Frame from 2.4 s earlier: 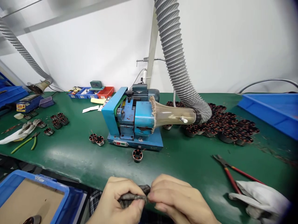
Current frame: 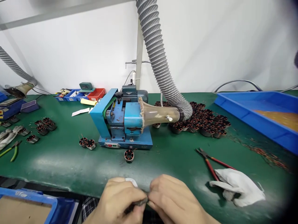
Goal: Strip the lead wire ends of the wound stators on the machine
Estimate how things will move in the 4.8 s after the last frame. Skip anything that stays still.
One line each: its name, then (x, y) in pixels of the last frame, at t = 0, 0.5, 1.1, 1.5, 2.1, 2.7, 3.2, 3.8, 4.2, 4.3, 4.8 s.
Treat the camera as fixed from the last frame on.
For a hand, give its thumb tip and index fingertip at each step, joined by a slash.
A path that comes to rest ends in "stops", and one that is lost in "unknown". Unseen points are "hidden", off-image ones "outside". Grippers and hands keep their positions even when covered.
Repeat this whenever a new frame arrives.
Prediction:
red-handled cutting pliers: (208, 160) (208, 160) (208, 160) (208, 160) (222, 149) (176, 187) (171, 189) (166, 192) (180, 166) (182, 150) (189, 153)
left hand: (143, 196)/(145, 204) (142, 192)/(150, 199) (155, 201)/(159, 205) (153, 179)/(151, 186) (163, 170)/(159, 177) (156, 171)/(155, 182) (147, 172)/(148, 184) (148, 177)/(148, 189) (151, 168)/(153, 176) (141, 156)/(142, 151) (153, 221)/(158, 210)

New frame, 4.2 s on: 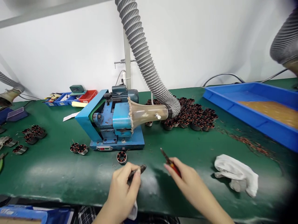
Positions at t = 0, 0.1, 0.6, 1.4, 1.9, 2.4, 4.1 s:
red-handled cutting pliers: (170, 163) (173, 147) (179, 148) stops
left hand: (138, 169)/(141, 177) (130, 157)/(132, 152) (145, 222)/(151, 210) unknown
right hand: (166, 165)/(169, 172) (172, 150)/(175, 152) (154, 201)/(152, 192) (106, 209)/(108, 218) (193, 188)/(185, 190) unknown

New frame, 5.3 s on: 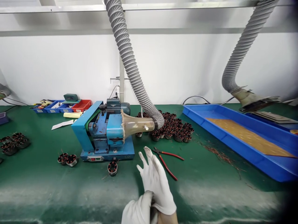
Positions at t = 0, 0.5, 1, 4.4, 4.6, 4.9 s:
copper-wound stator: (113, 168) (113, 168) (113, 168) (118, 179) (120, 169) (120, 154)
right hand: (143, 167)/(141, 152) (183, 167)/(173, 149) (126, 169)/(124, 169) (114, 179)/(116, 165) (113, 168)/(117, 155) (113, 150)/(115, 147)

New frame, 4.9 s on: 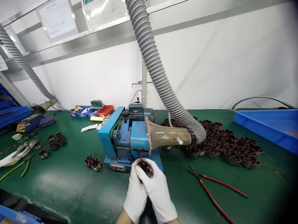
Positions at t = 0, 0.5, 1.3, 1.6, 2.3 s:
copper-wound stator: (145, 169) (143, 162) (144, 163) (143, 170) (142, 195)
left hand: (144, 173)/(139, 161) (143, 169)/(139, 157) (144, 169)/(140, 157) (142, 172)/(138, 160) (151, 210)/(139, 178)
right hand: (138, 165)/(140, 160) (137, 160)/(138, 158) (138, 161)/(139, 160) (136, 165)/(138, 160) (157, 181)/(149, 172)

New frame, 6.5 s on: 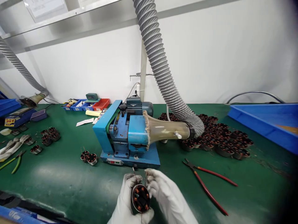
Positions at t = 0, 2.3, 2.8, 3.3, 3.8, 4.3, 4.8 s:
copper-wound stator: (141, 198) (58, 168) (35, 151) stops
copper-wound stator: (85, 156) (85, 156) (78, 159) (116, 184) (123, 194) (143, 202) (141, 162)
left hand: (145, 207)/(142, 179) (55, 178)/(46, 168) (81, 163)/(80, 158) (107, 193)/(112, 177) (130, 209)/(125, 178) (146, 205)/(139, 181) (142, 162)/(137, 152)

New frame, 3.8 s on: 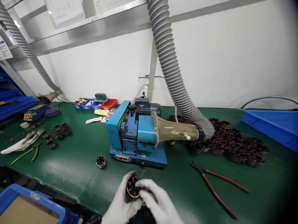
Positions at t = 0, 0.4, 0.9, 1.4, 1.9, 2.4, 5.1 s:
copper-wound stator: (133, 187) (154, 194) (150, 161) (152, 155) (147, 183) (150, 196) (145, 182)
left hand: (140, 201)/(134, 174) (156, 199)/(150, 176) (151, 160)/(145, 151) unknown
right hand: (142, 190)/(136, 187) (156, 168)/(152, 169) (145, 160)/(147, 150) (148, 156)/(147, 149) (178, 172)/(159, 169) (183, 168)/(176, 168) (162, 156)/(156, 151)

